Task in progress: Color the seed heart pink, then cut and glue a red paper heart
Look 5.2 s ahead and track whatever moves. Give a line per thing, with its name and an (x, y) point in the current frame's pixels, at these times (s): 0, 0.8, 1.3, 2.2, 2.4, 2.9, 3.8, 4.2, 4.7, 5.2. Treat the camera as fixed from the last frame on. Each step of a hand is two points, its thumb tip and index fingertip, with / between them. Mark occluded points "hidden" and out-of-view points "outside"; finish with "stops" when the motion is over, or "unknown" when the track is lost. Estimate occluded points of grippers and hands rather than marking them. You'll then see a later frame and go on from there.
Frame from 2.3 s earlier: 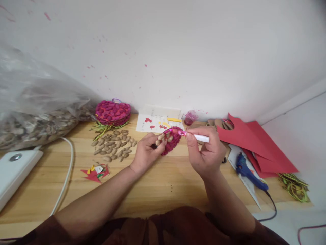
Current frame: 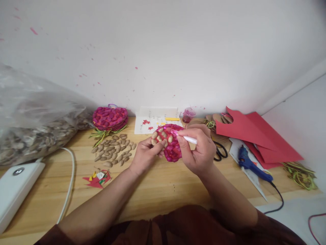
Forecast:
white brush pen with pink tip: (184, 137) (184, 138) (187, 133) (178, 140) (176, 141) (177, 140) (180, 138) stops
right hand: (181, 138)/(179, 135) (180, 137)/(179, 135) (183, 134)/(182, 131) (175, 138)/(174, 137) (173, 140)/(172, 139) (174, 139)/(173, 138) (177, 138)/(175, 136) (178, 136)/(177, 134) stops

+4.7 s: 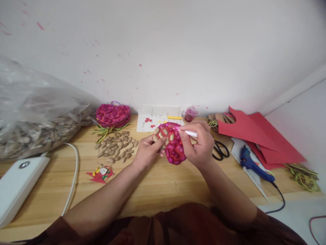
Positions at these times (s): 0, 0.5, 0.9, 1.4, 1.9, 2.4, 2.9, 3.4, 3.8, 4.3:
white brush pen with pink tip: (185, 131) (184, 133) (179, 137) (178, 137) (179, 136) (176, 138) (177, 138) (179, 135) (182, 131) (181, 132)
right hand: (182, 132)/(180, 130) (181, 133)/(180, 131) (175, 137)/(174, 136) (176, 136)/(175, 135) (176, 136)/(175, 135) (174, 138)/(172, 137) (175, 137)/(173, 136) (175, 136)/(173, 135) (180, 132)/(179, 131) (179, 132)/(179, 131)

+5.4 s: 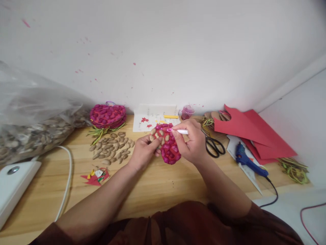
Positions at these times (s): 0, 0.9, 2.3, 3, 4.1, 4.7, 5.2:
white brush pen with pink tip: (177, 131) (192, 107) (187, 132) (183, 136) (183, 136) (179, 139) (179, 139)
right hand: (175, 132)/(174, 132) (188, 107)/(191, 110) (182, 133)/(183, 131) (179, 135)/(179, 134) (178, 136)/(179, 136) (176, 139)/(176, 138) (176, 139)/(175, 139)

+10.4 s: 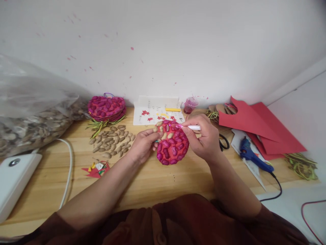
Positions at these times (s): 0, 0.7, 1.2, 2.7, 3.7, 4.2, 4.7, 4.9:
white brush pen with pink tip: (189, 127) (192, 128) (194, 128) (191, 127) (186, 130) (186, 130) (186, 128) (184, 131)

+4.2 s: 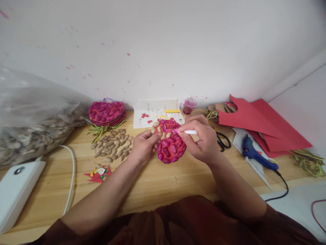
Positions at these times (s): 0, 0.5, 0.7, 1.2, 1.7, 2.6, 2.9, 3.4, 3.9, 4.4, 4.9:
white brush pen with pink tip: (185, 131) (185, 129) (183, 133) (187, 129) (188, 130) (191, 127) (189, 128) (188, 130) (190, 129) (192, 128) (207, 95)
right hand: (181, 133)/(179, 132) (181, 132)/(180, 131) (180, 134)/(178, 133) (183, 131)/(181, 129) (185, 131)/(183, 131) (187, 129)/(185, 129) (186, 129)/(185, 129) (184, 131)/(183, 131) (186, 131)/(185, 130) (187, 129)/(187, 129) (208, 91)/(207, 94)

